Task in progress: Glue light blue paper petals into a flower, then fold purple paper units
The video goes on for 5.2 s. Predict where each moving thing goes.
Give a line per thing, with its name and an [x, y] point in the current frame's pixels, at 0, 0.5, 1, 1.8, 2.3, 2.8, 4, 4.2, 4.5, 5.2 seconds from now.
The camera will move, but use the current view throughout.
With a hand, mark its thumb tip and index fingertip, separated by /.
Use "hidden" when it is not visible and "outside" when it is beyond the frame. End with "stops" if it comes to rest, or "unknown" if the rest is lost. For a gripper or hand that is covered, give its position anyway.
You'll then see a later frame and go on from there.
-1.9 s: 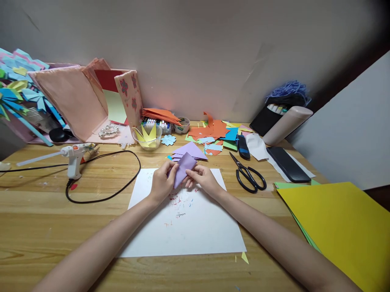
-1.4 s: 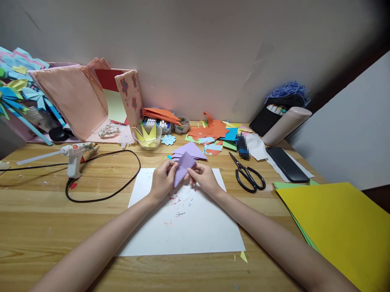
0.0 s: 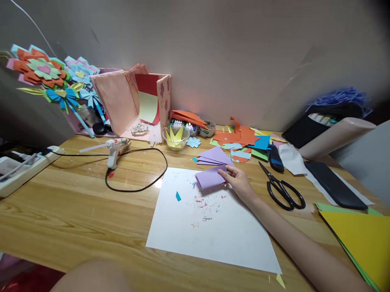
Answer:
purple paper sheet: [211, 178] [211, 179] [218, 174] [215, 171] [212, 179] [208, 172] [216, 184] stops
right hand: [218, 171]/[221, 175] [218, 171]/[221, 176] [222, 168]/[222, 172] [217, 174]/[216, 177] [217, 173]/[216, 178] [220, 171]/[221, 174] [222, 168]/[223, 171] [226, 164]/[225, 165] [218, 176]/[217, 174] [222, 168]/[223, 171]

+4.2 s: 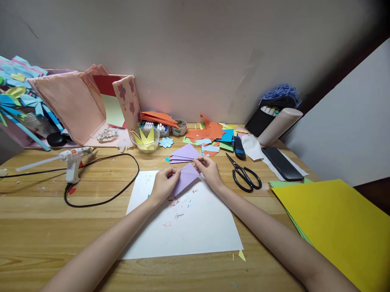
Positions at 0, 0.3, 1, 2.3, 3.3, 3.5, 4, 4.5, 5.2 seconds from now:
purple paper sheet: [185, 179] [186, 182] [186, 182] [185, 163] [176, 180] [175, 178] [173, 172] [174, 174] [175, 176]
left hand: [181, 171]/[181, 177] [184, 173]/[185, 178] [183, 172]/[184, 178] [177, 168]/[181, 169] [167, 162]/[167, 171] [169, 164]/[167, 164] [170, 183]/[167, 185] [167, 180]/[163, 185] [169, 182]/[162, 187]
right hand: [193, 162]/[194, 162] [185, 174]/[186, 172] [191, 166]/[192, 168] [195, 158]/[194, 162] [191, 181]/[186, 183] [190, 185]/[184, 185] [181, 182]/[184, 183] [182, 179]/[187, 181] [182, 181]/[187, 182]

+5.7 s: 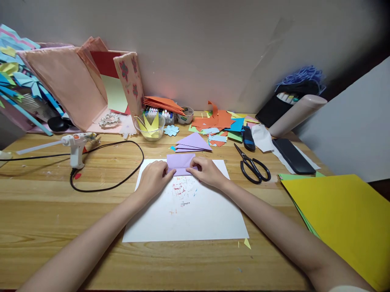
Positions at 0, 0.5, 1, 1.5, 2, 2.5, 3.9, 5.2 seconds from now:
purple paper sheet: [180, 165] [179, 165] [179, 163] [181, 164] [181, 164] [184, 179] stops
left hand: [174, 171]/[166, 175] [174, 173]/[166, 171] [172, 172]/[172, 170] [172, 172]/[173, 173] [177, 176]/[180, 172] [174, 168]/[176, 170] [175, 174]/[182, 168] [175, 174]/[184, 167]
right hand: [188, 170]/[193, 171] [190, 168]/[187, 167] [183, 178]/[179, 179] [197, 174]/[199, 181] [190, 178]/[188, 172] [191, 165]/[192, 170] [189, 174]/[185, 174] [191, 170]/[199, 179]

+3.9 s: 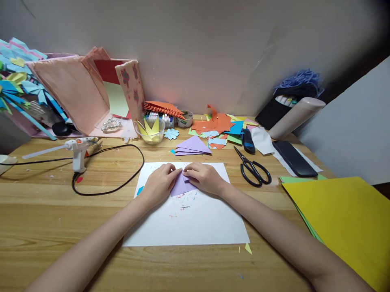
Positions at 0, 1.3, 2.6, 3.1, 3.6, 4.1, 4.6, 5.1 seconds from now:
left hand: [175, 177]/[182, 171] [175, 177]/[183, 170] [176, 178]/[184, 171] [176, 176]/[178, 169] [175, 174]/[171, 173] [175, 177]/[182, 173] [178, 182]/[184, 176] [178, 183]/[185, 177]
right hand: [189, 177]/[185, 177] [190, 174]/[199, 182] [191, 176]/[196, 180] [193, 176]/[200, 183] [187, 179]/[184, 176] stops

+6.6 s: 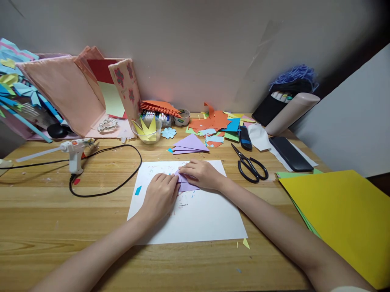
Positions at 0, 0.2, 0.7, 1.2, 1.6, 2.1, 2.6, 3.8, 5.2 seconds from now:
purple paper sheet: [184, 182] [183, 183] [183, 182] [182, 182] [181, 182] [180, 183] [181, 181] [179, 171] [178, 170]
left hand: [178, 184]/[180, 181] [177, 183]/[177, 179] [177, 182]/[175, 182] [178, 182]/[168, 189] [173, 181]/[166, 189] [173, 175]/[168, 178] [179, 180]/[173, 181] [175, 173]/[173, 177] [176, 173]/[169, 179]
right hand: [186, 176]/[180, 175] [185, 177]/[179, 175] [185, 177]/[181, 176] [186, 177]/[180, 176] [185, 177]/[180, 177] [184, 178]/[181, 177] [183, 178]/[181, 169] [183, 171]/[187, 173] [183, 171]/[188, 174]

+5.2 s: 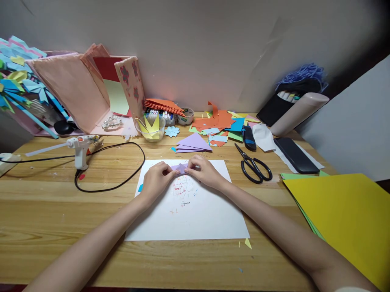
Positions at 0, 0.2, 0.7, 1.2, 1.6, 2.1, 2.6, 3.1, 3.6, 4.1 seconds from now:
purple paper sheet: [180, 169] [180, 169] [180, 169] [180, 169] [180, 169] [178, 169] [183, 169] [183, 168] [183, 176] [181, 180]
left hand: [178, 171]/[172, 177] [178, 172]/[170, 177] [177, 170]/[169, 176] [176, 170]/[169, 176] [177, 173]/[172, 170] [178, 174]/[180, 174] stops
right hand: [186, 169]/[191, 172] [186, 171]/[191, 173] [185, 168]/[190, 171] [185, 169]/[190, 171] [186, 169]/[192, 170] [184, 177]/[182, 180] [197, 171]/[197, 176] [190, 173]/[184, 171] [189, 169]/[183, 167] [190, 176]/[181, 172]

